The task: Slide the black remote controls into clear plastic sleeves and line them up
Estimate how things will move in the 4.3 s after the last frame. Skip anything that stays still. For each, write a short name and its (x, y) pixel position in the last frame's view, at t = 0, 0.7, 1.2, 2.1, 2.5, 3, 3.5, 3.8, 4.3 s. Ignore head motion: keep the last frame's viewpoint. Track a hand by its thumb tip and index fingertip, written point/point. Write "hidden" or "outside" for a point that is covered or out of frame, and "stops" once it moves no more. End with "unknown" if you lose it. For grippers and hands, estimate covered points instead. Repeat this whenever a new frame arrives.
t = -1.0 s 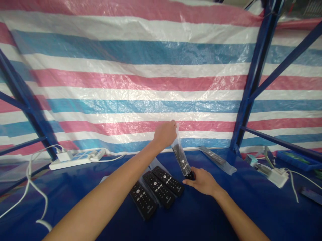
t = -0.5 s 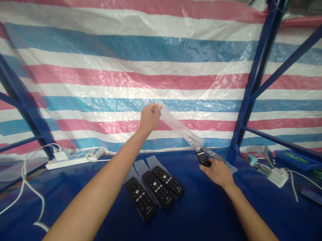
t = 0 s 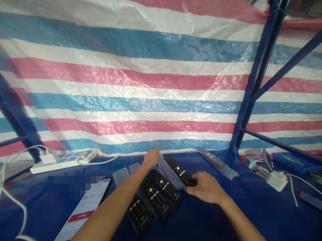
clear plastic sleeve: (169, 172) (163, 163) (162, 162) stops
black remote control: (215, 161) (215, 161) (209, 158) (193, 169) (195, 171) (199, 164) (203, 166) (216, 150) (192, 169)
clear plastic sleeve: (218, 163) (218, 163) (209, 158) (196, 172) (197, 172) (201, 166) (191, 133) (191, 146) (174, 158)
left hand: (157, 153)/(158, 155) (158, 151)/(156, 151) (167, 151)/(167, 152) (176, 157)/(177, 157) (179, 155)/(177, 158) (188, 136)/(188, 137) (184, 106)/(184, 110) (170, 128)/(171, 132) (169, 147)/(168, 147)
right hand: (189, 187)/(195, 191) (189, 175)/(196, 174) (215, 169)/(215, 173) (201, 169)/(208, 179) (204, 166)/(209, 177) (204, 166)/(209, 172) (206, 177)/(211, 177) (215, 160)/(220, 166) (196, 176)/(203, 177)

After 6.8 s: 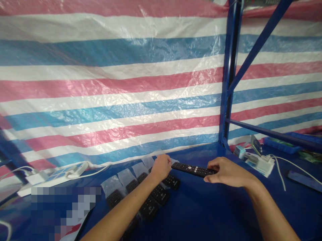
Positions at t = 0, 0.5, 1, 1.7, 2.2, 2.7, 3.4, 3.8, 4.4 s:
black remote control: (194, 170) (188, 171) (184, 170) (184, 171) (176, 169) (176, 170) (175, 168) (200, 154) (204, 153)
clear plastic sleeve: (172, 162) (161, 159) (156, 157) (165, 161) (174, 168) (178, 172) (175, 168) (200, 154) (204, 153)
left hand: (168, 162)/(171, 165) (170, 165)/(172, 169) (170, 164)/(173, 165) (178, 165)/(182, 169) (191, 176)/(196, 180) (200, 237)/(198, 228) (200, 237)/(200, 228) (200, 236)/(200, 227) (193, 223)/(193, 221)
right hand: (205, 177)/(212, 179) (195, 178)/(203, 179) (192, 179)/(197, 176) (191, 175)/(193, 177) (193, 174)/(194, 177) (190, 169)/(189, 169) (183, 176)/(188, 173) (205, 159)/(209, 158) (206, 153)/(213, 152)

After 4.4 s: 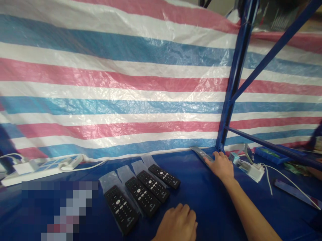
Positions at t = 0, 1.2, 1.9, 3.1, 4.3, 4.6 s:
black remote control: (165, 177) (174, 173) (189, 176) (181, 176) (176, 178) (173, 176)
clear plastic sleeve: (150, 162) (155, 167) (150, 162) (146, 163) (150, 163) (163, 169)
left hand: (191, 221)/(191, 220) (168, 182)/(172, 183) (164, 169)/(165, 172) (163, 170)/(165, 171) (167, 171)/(168, 175) (175, 181)/(178, 182)
right hand: (205, 157)/(212, 156) (183, 182)/(186, 180) (201, 185)/(206, 185) (188, 185)/(194, 184) (182, 188)/(186, 184) (181, 186)/(187, 186)

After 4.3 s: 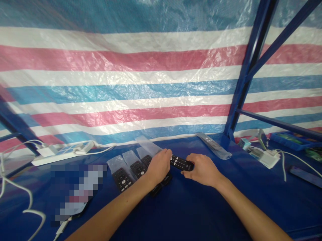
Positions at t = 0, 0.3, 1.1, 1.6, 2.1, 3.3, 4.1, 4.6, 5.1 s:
black remote control: (178, 163) (176, 160) (174, 163) (171, 159) (196, 145) (200, 146) stops
clear plastic sleeve: (152, 148) (165, 154) (175, 164) (170, 160) (194, 145) (200, 147) stops
black remote control: (148, 162) (148, 162) (148, 162) (148, 162) (148, 162) (148, 170) (169, 157) (170, 156) (183, 160)
clear plastic sleeve: (142, 153) (142, 153) (142, 153) (142, 153) (142, 153) (142, 153) (161, 159) (162, 159) (158, 146)
left hand: (169, 156)/(171, 159) (177, 166)/(181, 166) (194, 190)/(194, 182) (190, 207)/(192, 207) (190, 207)/(192, 208) (156, 189)/(158, 187) (163, 179)/(165, 178) (163, 175)/(168, 175) (160, 155)/(162, 157)
right hand: (184, 171)/(189, 168) (183, 170)/(189, 170) (195, 169)/(190, 164) (177, 167)/(183, 166) (199, 150)/(205, 152) (163, 181)/(169, 179) (179, 165)/(185, 165) (178, 163)/(184, 163) (193, 167)/(203, 170)

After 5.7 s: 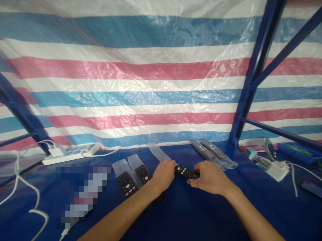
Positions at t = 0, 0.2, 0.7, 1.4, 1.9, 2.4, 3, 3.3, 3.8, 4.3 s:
black remote control: (184, 171) (181, 171) (178, 171) (170, 166) (170, 169) (173, 163) (192, 151) (196, 156) stops
clear plastic sleeve: (160, 155) (160, 155) (162, 158) (168, 164) (171, 171) (172, 163) (192, 151) (197, 158) stops
black remote control: (145, 176) (145, 176) (145, 176) (145, 176) (145, 176) (145, 176) (145, 176) (138, 184) (156, 170) (163, 167)
clear plastic sleeve: (135, 162) (135, 162) (135, 162) (135, 162) (135, 162) (135, 162) (135, 162) (135, 162) (147, 170) (144, 167)
left hand: (172, 164)/(173, 169) (176, 167)/(177, 171) (175, 166)/(178, 172) (183, 176)/(186, 183) (155, 180)/(157, 179) (148, 185)/(151, 185) (144, 183)/(147, 185) (143, 189)/(146, 192) (152, 196)/(150, 194) (164, 180)/(158, 178)
right hand: (190, 180)/(197, 180) (185, 178)/(192, 179) (184, 179)/(186, 177) (186, 174)/(187, 176) (180, 173)/(182, 168) (179, 170)/(185, 170) (191, 157)/(198, 156) (154, 198)/(165, 192) (167, 179)/(174, 181) (173, 176)/(179, 179)

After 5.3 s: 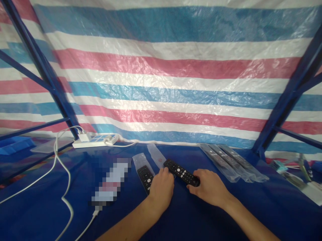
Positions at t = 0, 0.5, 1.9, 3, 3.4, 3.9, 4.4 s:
black remote control: (182, 173) (182, 174) (183, 161) (183, 161) (183, 161) (183, 161) (190, 168)
clear plastic sleeve: (158, 158) (159, 156) (168, 160) (171, 159) (166, 162) (168, 160) (162, 156)
left hand: (170, 179)/(171, 181) (170, 175)/(170, 178) (169, 175)/(175, 180) (173, 176)/(174, 174) (171, 178)/(174, 180) (166, 175)/(169, 177) (165, 170)/(169, 171)
right hand: (191, 184)/(196, 184) (191, 187)/(195, 186) (179, 176)/(179, 174) (183, 174)/(182, 177) (181, 175)/(180, 175) (183, 171)/(184, 171) (195, 180)/(201, 179)

